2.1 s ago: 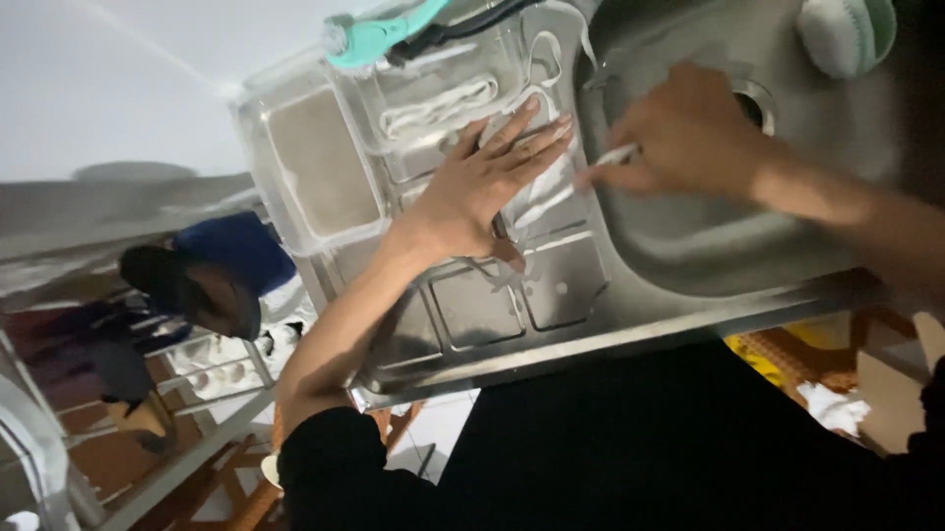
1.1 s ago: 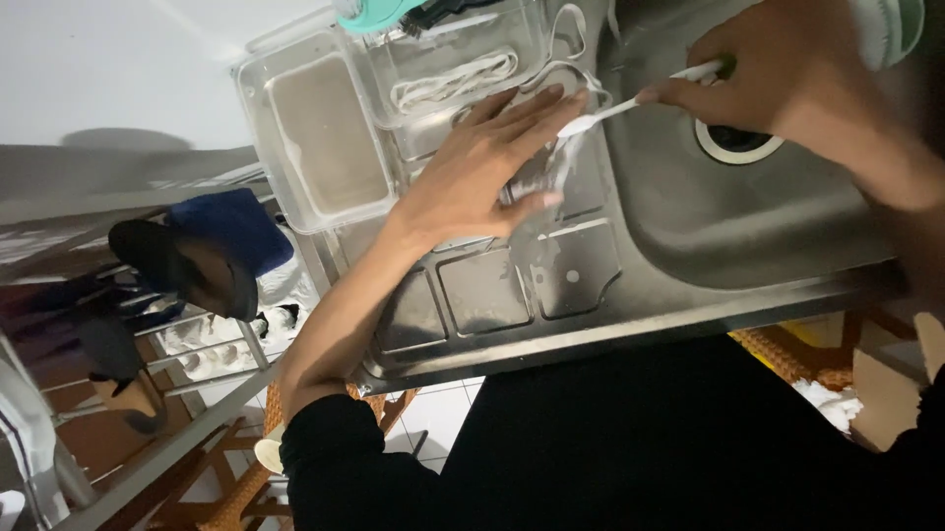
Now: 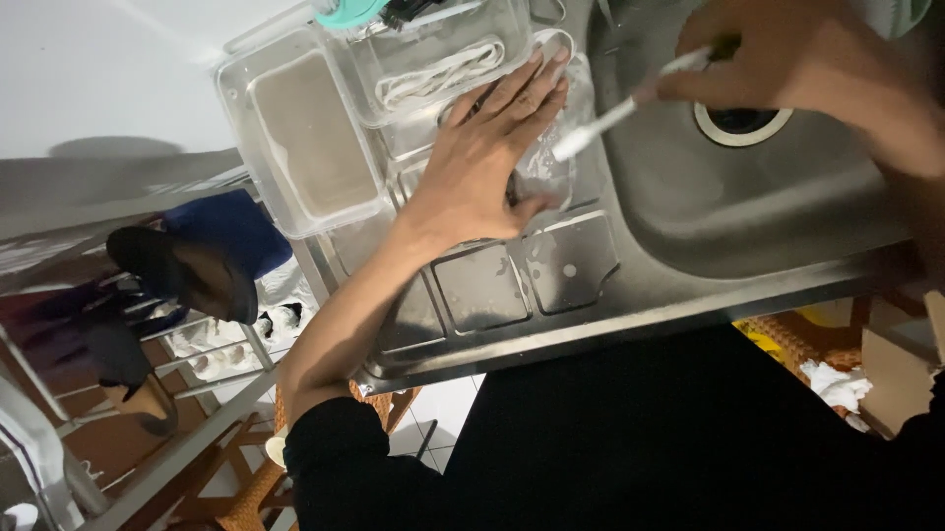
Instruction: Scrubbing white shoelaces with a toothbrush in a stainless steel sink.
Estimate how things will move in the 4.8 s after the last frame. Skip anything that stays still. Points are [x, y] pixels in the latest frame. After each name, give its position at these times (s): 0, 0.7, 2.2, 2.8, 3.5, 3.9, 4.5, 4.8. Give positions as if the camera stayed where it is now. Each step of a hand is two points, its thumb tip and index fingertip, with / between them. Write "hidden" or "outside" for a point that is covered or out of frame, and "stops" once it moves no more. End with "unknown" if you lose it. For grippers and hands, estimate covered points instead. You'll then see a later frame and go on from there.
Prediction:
white and green toothbrush: [660, 77] [640, 155] [623, 113] [634, 76] [635, 93] [628, 101] [605, 139] [620, 112]
white shoelace: [567, 112] [568, 119] [560, 118] [561, 122] [560, 131] [565, 125] stops
left hand: [556, 205]/[566, 88] [575, 168]/[567, 90] [558, 235]/[571, 92] [549, 221]/[571, 98] [549, 225]/[574, 98] [545, 230]/[574, 102] [545, 262]/[571, 97] [545, 279]/[572, 95]
right hand: [645, 95]/[715, 87] [628, 167]/[680, 146] [604, 136]/[666, 103] [624, 91]/[629, 61] [612, 118]/[651, 87] [609, 123]/[642, 83] [588, 170]/[632, 119] [589, 162]/[617, 108]

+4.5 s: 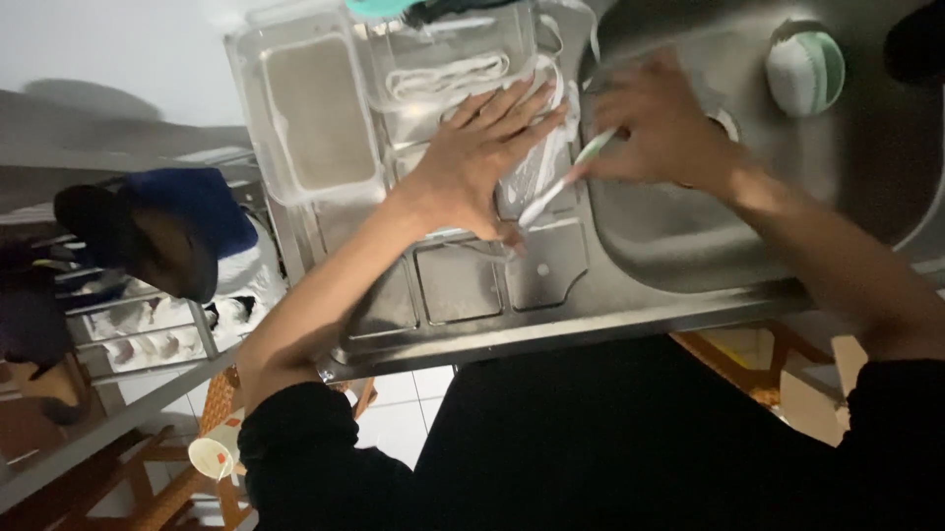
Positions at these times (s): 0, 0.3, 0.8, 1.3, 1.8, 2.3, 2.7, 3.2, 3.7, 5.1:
white and green toothbrush: [586, 155] [603, 130] [592, 152] [597, 145] [590, 165] [606, 130] [587, 174] [607, 123] [610, 121] [605, 162]
left hand: [523, 258]/[563, 111] [521, 274]/[564, 110] [519, 276]/[564, 111] [516, 272]/[566, 112] [510, 273]/[563, 115] stops
right hand: [569, 180]/[610, 141] [573, 169]/[600, 128] [568, 176]/[620, 142] [574, 180]/[604, 139] [571, 174]/[581, 151] [586, 157]/[625, 131] [562, 200]/[607, 175] [583, 148]/[598, 123] [589, 148]/[651, 134] [581, 175]/[655, 176]

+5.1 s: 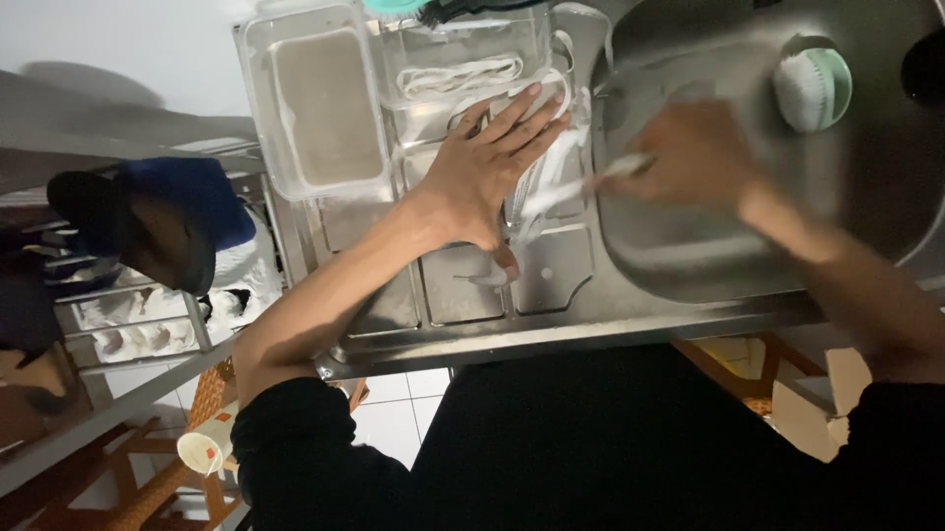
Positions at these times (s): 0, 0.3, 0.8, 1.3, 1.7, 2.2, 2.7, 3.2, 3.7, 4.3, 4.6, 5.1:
white and green toothbrush: [611, 170] [612, 156] [599, 188] [632, 126] [630, 136] [626, 137] [628, 140] [630, 141] [618, 188] [629, 156] [625, 170] [622, 186]
left hand: [511, 281]/[566, 119] [507, 280]/[567, 119] [504, 275]/[563, 121] [561, 187]/[589, 125] [526, 161]/[561, 157] [532, 127]/[530, 134] [514, 155]/[557, 150] [533, 232]/[559, 150] [509, 159]/[553, 147] [507, 165]/[551, 147] [505, 163]/[553, 146] [541, 186]/[554, 150]
right hand: [586, 181]/[661, 185] [585, 176]/[646, 184] [579, 198]/[660, 194] [614, 133]/[676, 147] [625, 138]/[643, 136] [630, 137]/[632, 137] [628, 141]/[622, 134] [630, 138]/[632, 137] [630, 188]/[619, 177] [635, 167]/[644, 165] [630, 182]/[624, 163] [624, 185]/[617, 177]

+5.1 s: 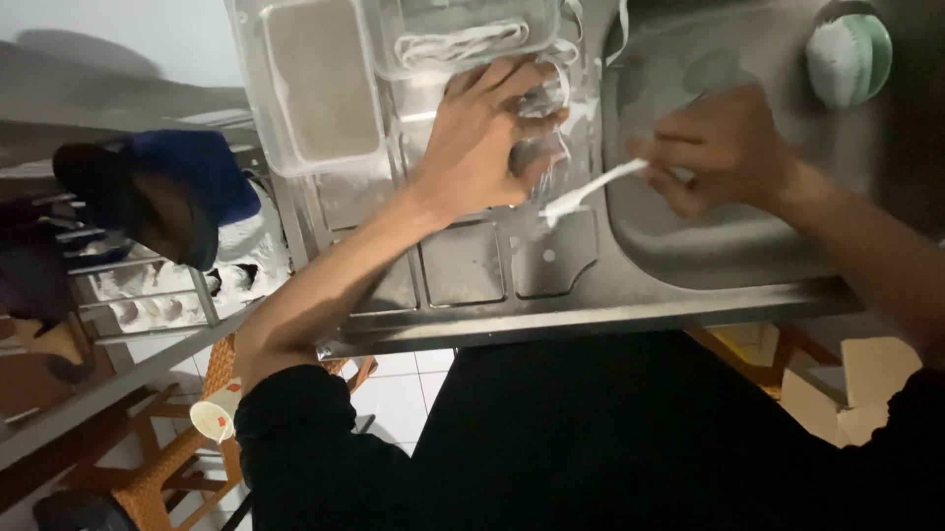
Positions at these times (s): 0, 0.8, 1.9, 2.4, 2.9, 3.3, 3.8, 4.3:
white and green toothbrush: [635, 165] [663, 103] [631, 153] [658, 113] [643, 94] [630, 93] [641, 90] [634, 86]
left hand: [547, 165]/[562, 126] [556, 197]/[564, 124] [516, 157]/[556, 132] [559, 198]/[568, 122] [555, 197]/[580, 118] [544, 208]/[579, 108] [540, 203]/[570, 93] [544, 208]/[566, 108]
right hand: [637, 164]/[630, 155] [663, 96]/[682, 97] [626, 161]/[654, 157] [662, 106]/[687, 126] [614, 105]/[642, 78] [600, 116]/[646, 83] [611, 107]/[651, 83] [618, 95]/[652, 69]

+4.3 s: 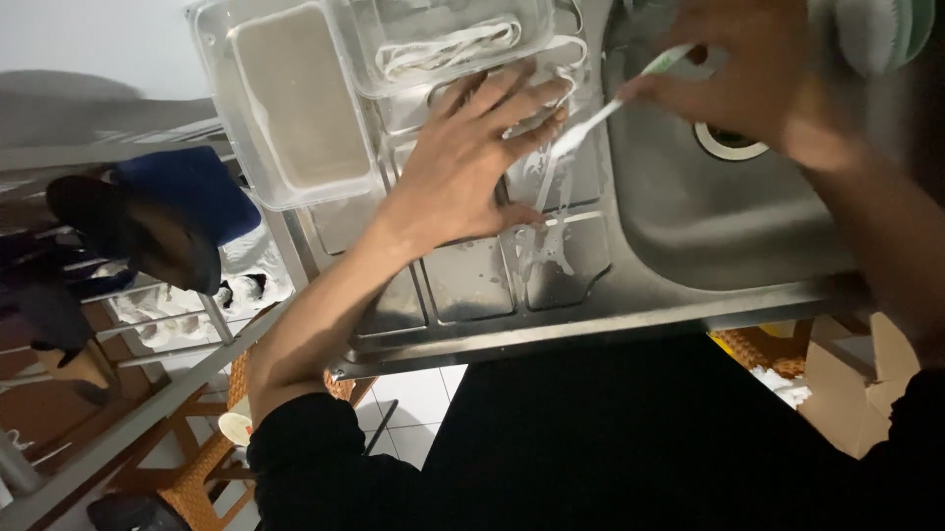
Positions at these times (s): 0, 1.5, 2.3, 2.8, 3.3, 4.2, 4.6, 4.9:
white and green toothbrush: [641, 80] [632, 87] [644, 83] [662, 76] [606, 156] [630, 101] [617, 115] [608, 117]
left hand: [548, 222]/[566, 116] [539, 234]/[579, 103] [537, 243]/[581, 102] [517, 269]/[580, 105] [525, 275]/[584, 103] [513, 270]/[576, 104] [522, 278]/[578, 105] [518, 270]/[576, 105]
right hand: [623, 91]/[660, 58] [605, 113]/[653, 78] [614, 101]/[680, 69] [636, 90]/[702, 59] [586, 178]/[628, 131] [614, 122]/[641, 82] [582, 148]/[629, 96] [607, 124]/[626, 94]

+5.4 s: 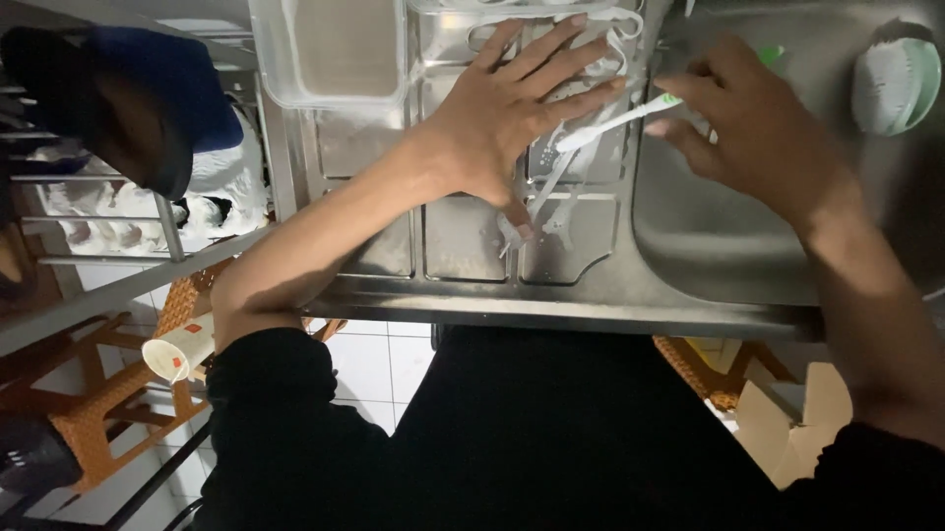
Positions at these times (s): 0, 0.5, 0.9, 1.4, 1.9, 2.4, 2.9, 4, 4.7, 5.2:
white and green toothbrush: [661, 103] [659, 111] [655, 107] [655, 102] [653, 110] [662, 96] [651, 118] [646, 135] [694, 87] [690, 82]
left hand: [528, 246]/[624, 83] [536, 253]/[625, 82] [543, 259]/[625, 84] [536, 252]/[625, 79] [527, 249]/[622, 76] [524, 223]/[627, 76] [529, 246]/[627, 77] [523, 236]/[630, 76] [524, 220]/[629, 81] [529, 247]/[628, 80]
right hand: [661, 125]/[664, 86] [650, 118]/[655, 105] [658, 121]/[648, 118] [645, 97]/[646, 91] [637, 124]/[659, 97] [643, 117]/[665, 94] [632, 130]/[661, 115] [655, 138]/[674, 109] [680, 108]/[697, 91] [701, 108]/[710, 81]

